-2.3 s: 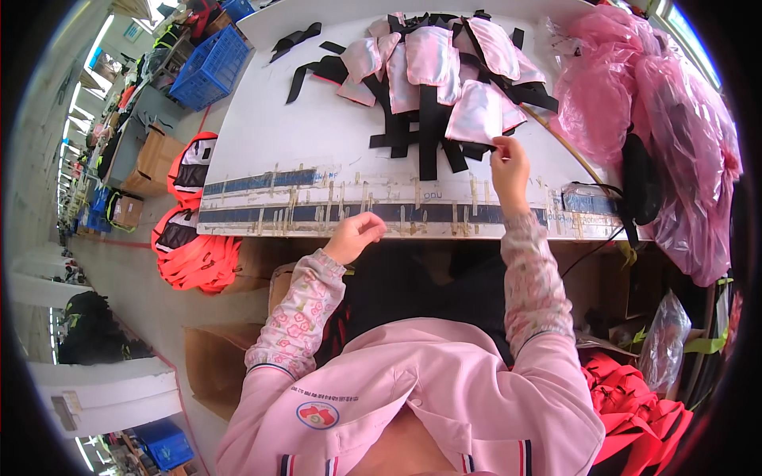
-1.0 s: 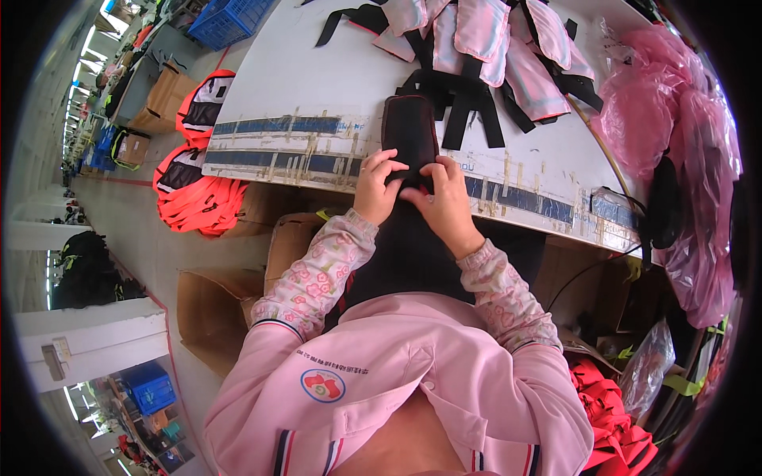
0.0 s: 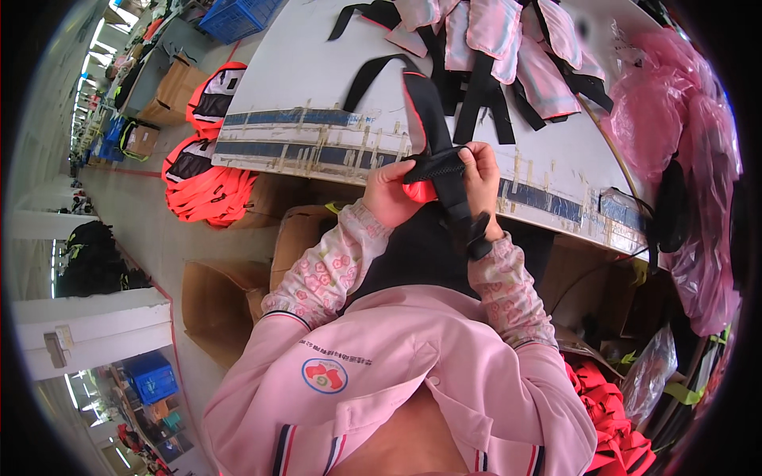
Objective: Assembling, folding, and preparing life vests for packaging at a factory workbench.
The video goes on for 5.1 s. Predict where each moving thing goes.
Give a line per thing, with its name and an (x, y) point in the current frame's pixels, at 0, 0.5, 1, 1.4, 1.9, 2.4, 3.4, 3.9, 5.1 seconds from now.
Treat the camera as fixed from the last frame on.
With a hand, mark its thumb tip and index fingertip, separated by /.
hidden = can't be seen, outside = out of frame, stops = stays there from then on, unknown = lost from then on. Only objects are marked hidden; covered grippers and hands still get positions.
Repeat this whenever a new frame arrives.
pink and black padded strap piece: (429, 137) (455, 129) (438, 149) (456, 162) (401, 132) (414, 176) (269, 147) (265, 268) hidden
pink and black padded strap piece: (493, 24) (493, 24) (493, 24) (493, 24) (493, 24) (493, 24) (493, 24) (493, 24) (468, 98)
left hand: (409, 160)/(435, 157) (427, 150)/(431, 151) (407, 164)/(430, 166) (393, 150)/(411, 153) (386, 137)/(383, 154) (417, 157)/(410, 163) (234, 120)/(229, 131) (239, 246)/(228, 254) (458, 118)/(434, 62)
right hand: (461, 149)/(461, 151) (484, 145)/(461, 133) (485, 147)/(488, 149) (506, 149)/(488, 147) (403, 183)/(402, 173) (409, 198)/(433, 176) (344, 257)/(343, 248) (416, 128)/(421, 108) (529, 64)/(516, 37)

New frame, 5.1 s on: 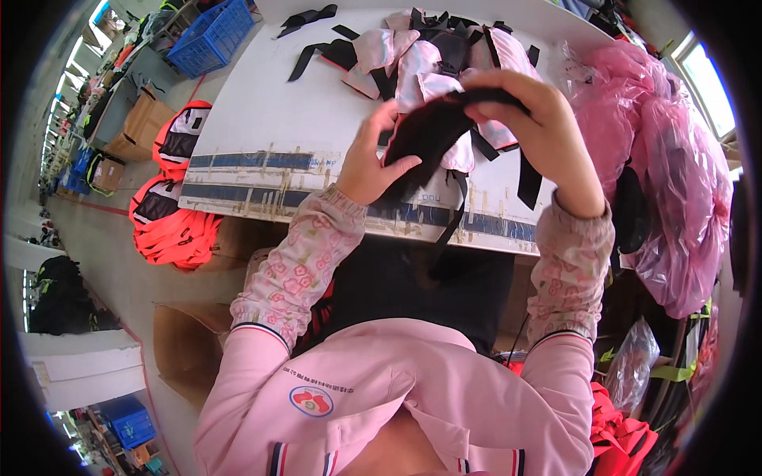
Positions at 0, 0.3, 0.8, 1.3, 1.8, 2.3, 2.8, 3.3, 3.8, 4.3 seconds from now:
pink and black padded strap piece: (426, 137) (380, 180) (373, 173) (365, 172) (391, 159) (388, 177) (424, 166) (426, 193) (365, 175) (391, 195)
left hand: (418, 160)/(396, 107) (367, 179)/(347, 158) (384, 233)/(380, 206) (366, 212)/(374, 201) (353, 207)/(363, 189) (355, 192)/(376, 189) (377, 200)/(391, 197) (358, 196)/(381, 189) (341, 178)/(343, 193) (380, 190)/(374, 188)
right hand: (483, 109)/(472, 84) (419, 172)/(417, 139) (395, 225)/(403, 217) (390, 208)/(392, 201) (399, 203)/(400, 201) (411, 186)/(402, 180) (445, 182)/(427, 176) (462, 182)/(439, 179) (371, 219)/(370, 209) (373, 226)/(388, 192)

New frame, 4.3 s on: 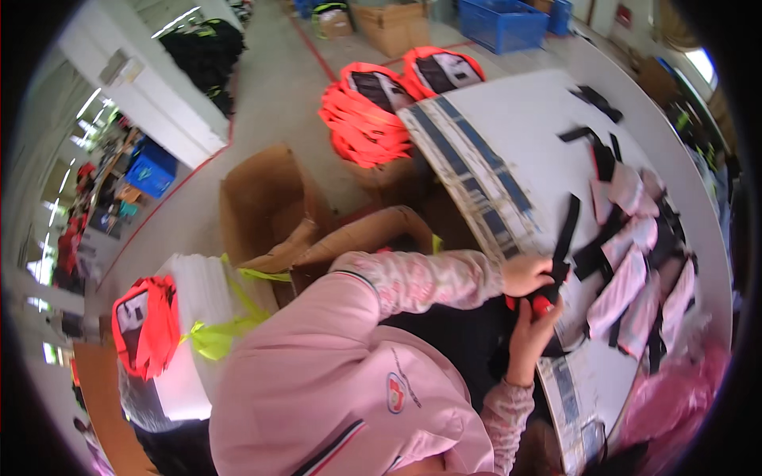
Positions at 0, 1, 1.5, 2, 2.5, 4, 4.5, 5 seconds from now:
pink and black padded strap piece: (543, 292) (464, 166) (378, 203) hidden hidden hidden hidden hidden
pink and black padded strap piece: (617, 294) (617, 294) (617, 294) (622, 285) (608, 320) (571, 304) (565, 302) (576, 296)
left hand: (550, 284)/(546, 278) (481, 132)/(462, 135) (385, 155)/(386, 152) (456, 217)/(458, 212) (571, 291)/(597, 275) (526, 310)/(530, 306) (520, 305)/(528, 301) (536, 283)/(548, 275)
right hand: (526, 302)/(556, 294) (480, 289)/(489, 313) (495, 307)/(508, 291) (586, 308)/(610, 302) (618, 356)/(631, 332) (517, 325)/(526, 323) (529, 323)/(534, 324) (548, 313)/(553, 313)

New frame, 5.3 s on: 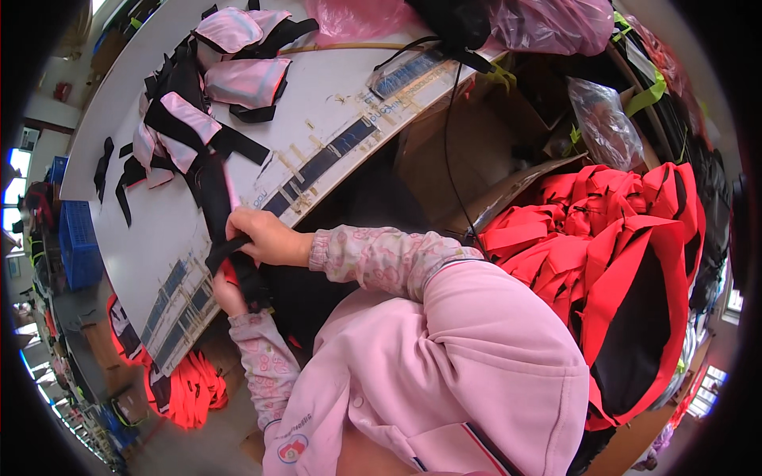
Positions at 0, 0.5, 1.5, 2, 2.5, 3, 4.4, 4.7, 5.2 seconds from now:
pink and black padded strap piece: (218, 214) (188, 249) (205, 260) (192, 271) (193, 275) (184, 271) (187, 249) (153, 286) (165, 360)
left hand: (224, 263)/(217, 251) (211, 273)/(221, 248) (207, 277)/(220, 238) (184, 283)/(206, 247) (188, 275)/(202, 261) (187, 265)/(197, 263) (175, 243)/(179, 253) (138, 269)/(143, 278) (142, 348)/(151, 355)
right hand: (240, 246)/(237, 235) (230, 241)/(239, 232) (227, 210)/(232, 205) (234, 242)/(242, 244) (221, 231)/(227, 236) (233, 284)/(222, 275) (208, 275)/(216, 275) (203, 324)/(206, 315) (254, 380)/(244, 365)

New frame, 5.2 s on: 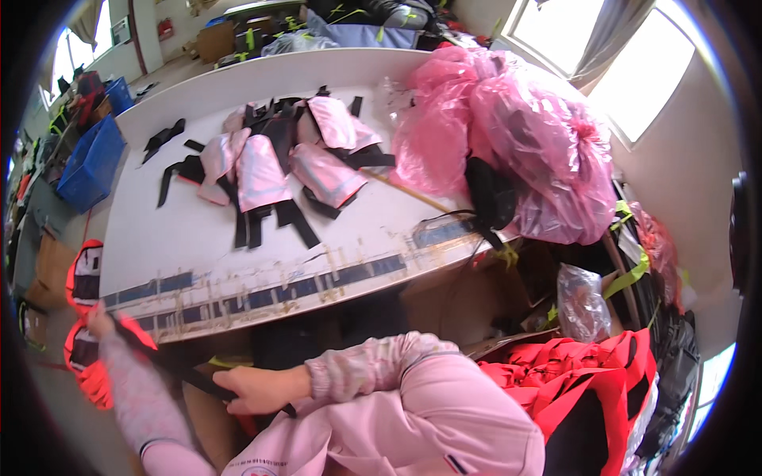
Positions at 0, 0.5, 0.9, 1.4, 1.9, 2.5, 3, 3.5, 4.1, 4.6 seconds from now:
pink and black padded strap piece: (135, 333) (209, 427) hidden hidden hidden hidden hidden hidden hidden hidden
pink and black padded strap piece: (261, 173) (261, 173) (254, 170) (254, 217) (268, 246) (291, 266) (292, 266) (291, 273) (267, 273) (270, 268)
left hand: (98, 302)/(101, 314) (178, 414)/(175, 421) (186, 384)/(184, 385) (240, 301)/(242, 297) (263, 276)/(247, 270) (297, 307)/(293, 290) (303, 311)/(297, 300) (274, 291)/(265, 277) (262, 289)/(279, 282) (260, 284)/(267, 286)
right hand: (230, 404)/(225, 388) (252, 267)/(252, 250) (268, 210)/(260, 182) (274, 257)/(274, 248) (291, 291)/(287, 284) (320, 304)/(319, 285) (314, 300)/(321, 294) (300, 283)/(303, 279) (303, 278)/(304, 277) (301, 264)/(291, 254)

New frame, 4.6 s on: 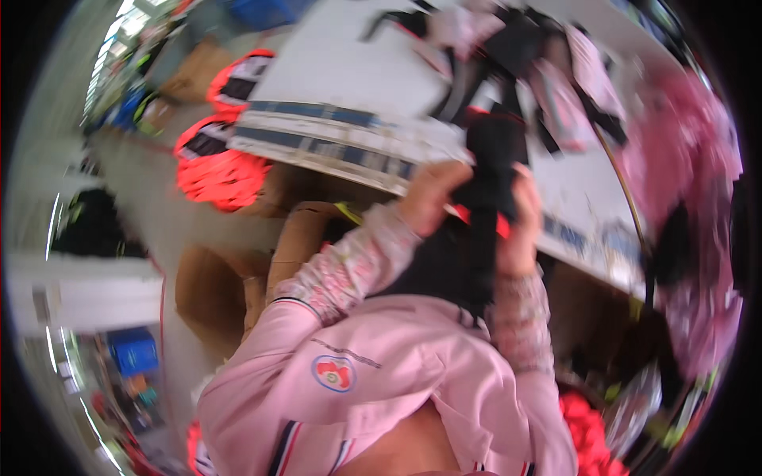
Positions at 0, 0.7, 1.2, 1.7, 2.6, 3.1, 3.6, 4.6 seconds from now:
pink and black padded strap piece: (491, 167) (487, 169) (464, 150) (440, 136) (379, 109) (285, 138) (270, 270) hidden
left hand: (466, 173)/(470, 181) (452, 172)/(475, 178) (429, 142)/(443, 146) (426, 144)/(420, 132) (400, 108)/(380, 112) (261, 90)/(257, 102) (265, 228)/(256, 232) (477, 43)/(465, 29)
right hand: (522, 185)/(516, 167) (539, 184)/(528, 189) (507, 180)/(493, 171) (447, 185)/(462, 166) (406, 175)/(415, 172) (365, 243)/(380, 251) (399, 220)/(398, 196) (573, 64)/(591, 58)

